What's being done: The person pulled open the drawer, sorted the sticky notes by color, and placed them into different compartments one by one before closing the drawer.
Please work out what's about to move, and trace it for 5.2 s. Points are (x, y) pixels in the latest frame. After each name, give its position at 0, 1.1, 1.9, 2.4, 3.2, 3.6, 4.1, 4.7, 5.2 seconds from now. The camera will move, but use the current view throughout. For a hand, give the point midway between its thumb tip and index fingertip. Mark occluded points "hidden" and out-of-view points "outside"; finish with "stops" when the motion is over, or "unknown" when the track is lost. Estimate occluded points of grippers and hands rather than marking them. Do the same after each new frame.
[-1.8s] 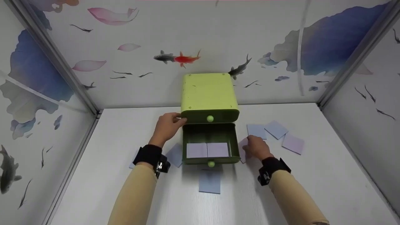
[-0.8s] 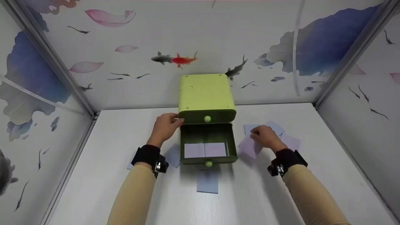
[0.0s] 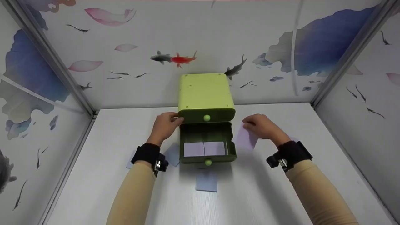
purple sticky note pad: (247, 136) (218, 143) (214, 148) stops
right hand: (246, 125) (215, 133) (212, 143) (211, 144) (215, 141) (226, 141) (262, 136) (285, 147) (282, 147)

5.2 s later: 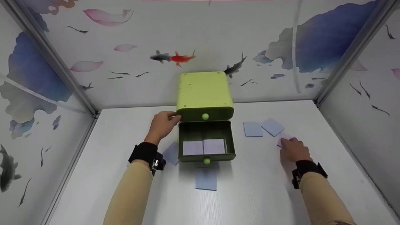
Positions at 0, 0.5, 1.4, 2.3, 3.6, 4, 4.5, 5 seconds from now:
purple sticky note pad: (286, 141) (284, 144) (281, 148) (280, 147) (261, 140) (248, 136) (225, 134) (204, 139)
right hand: (283, 146) (282, 146) (284, 151) (282, 151) (265, 129) (250, 125) (225, 124) (204, 129)

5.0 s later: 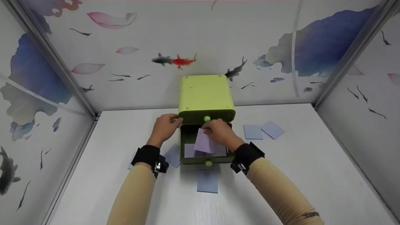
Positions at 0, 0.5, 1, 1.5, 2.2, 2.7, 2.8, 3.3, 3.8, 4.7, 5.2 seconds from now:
purple sticky note pad: (206, 141) (193, 146) (192, 147) (190, 147) (190, 149) (197, 150) stops
right hand: (206, 131) (195, 139) (194, 142) (193, 143) (195, 143) (201, 145) (201, 148) (203, 166) (212, 176) (208, 161) (207, 155)

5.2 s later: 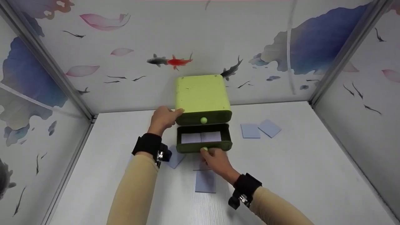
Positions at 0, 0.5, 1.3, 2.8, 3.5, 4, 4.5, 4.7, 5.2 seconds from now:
purple sticky note pad: (200, 162) (200, 162) (200, 162) (199, 163) (200, 165) (201, 167) (204, 172) (206, 173) (210, 173)
blue sticky note pad: (206, 182) (206, 182) (206, 182) (206, 182) (203, 187) (201, 190) (200, 193) (199, 195) (197, 196)
right hand: (205, 155) (205, 147) (208, 156) (204, 164) (204, 166) (204, 164) (211, 164) (215, 165) (218, 166)

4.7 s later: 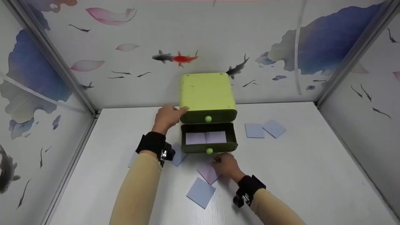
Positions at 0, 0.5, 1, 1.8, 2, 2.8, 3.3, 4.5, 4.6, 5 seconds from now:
purple sticky note pad: (209, 172) (213, 172) (222, 172) (239, 168) (244, 164) (253, 142) (230, 133) (219, 130) (218, 131) (216, 134)
right hand: (218, 164) (221, 165) (230, 165) (247, 163) (251, 159) (258, 136) (237, 128) (220, 124) (218, 126) (216, 130)

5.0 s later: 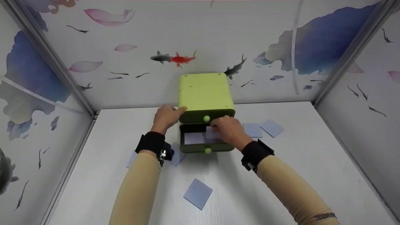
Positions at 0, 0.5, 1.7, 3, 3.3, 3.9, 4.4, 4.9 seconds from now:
right hand: (215, 129) (214, 131) (218, 137) (217, 137) (215, 144) (217, 163) (209, 159) (208, 152)

